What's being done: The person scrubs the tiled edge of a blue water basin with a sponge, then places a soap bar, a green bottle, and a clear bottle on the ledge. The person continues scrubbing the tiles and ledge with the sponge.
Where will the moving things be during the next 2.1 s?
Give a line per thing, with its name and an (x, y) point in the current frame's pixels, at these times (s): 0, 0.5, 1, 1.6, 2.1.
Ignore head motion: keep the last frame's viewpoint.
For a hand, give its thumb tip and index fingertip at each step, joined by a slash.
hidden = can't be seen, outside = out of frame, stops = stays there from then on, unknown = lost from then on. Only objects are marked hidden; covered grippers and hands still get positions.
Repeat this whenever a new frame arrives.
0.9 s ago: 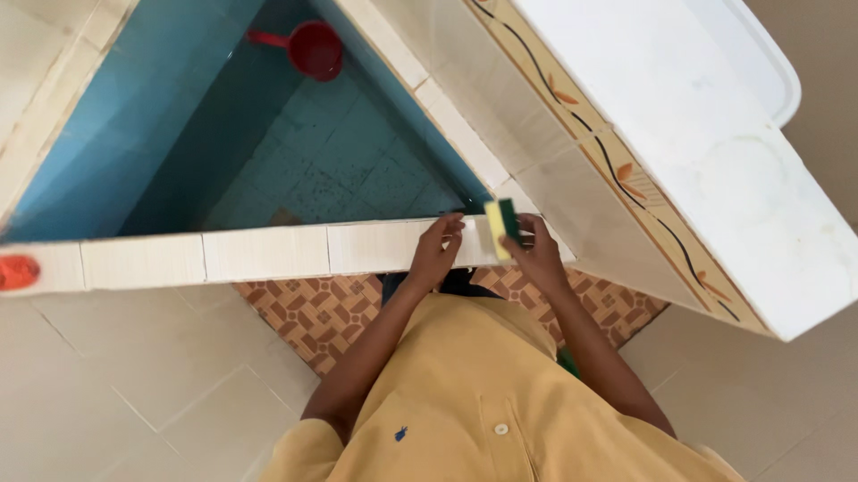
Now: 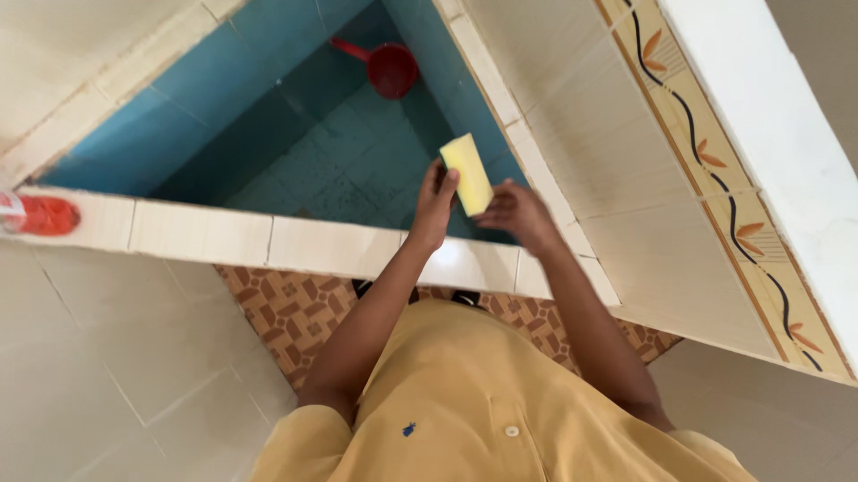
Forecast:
yellow and green sponge: (465, 174) outside outside outside outside
left hand: (453, 169)/(453, 155) outside outside outside outside
right hand: (507, 176)/(485, 191) outside outside outside outside

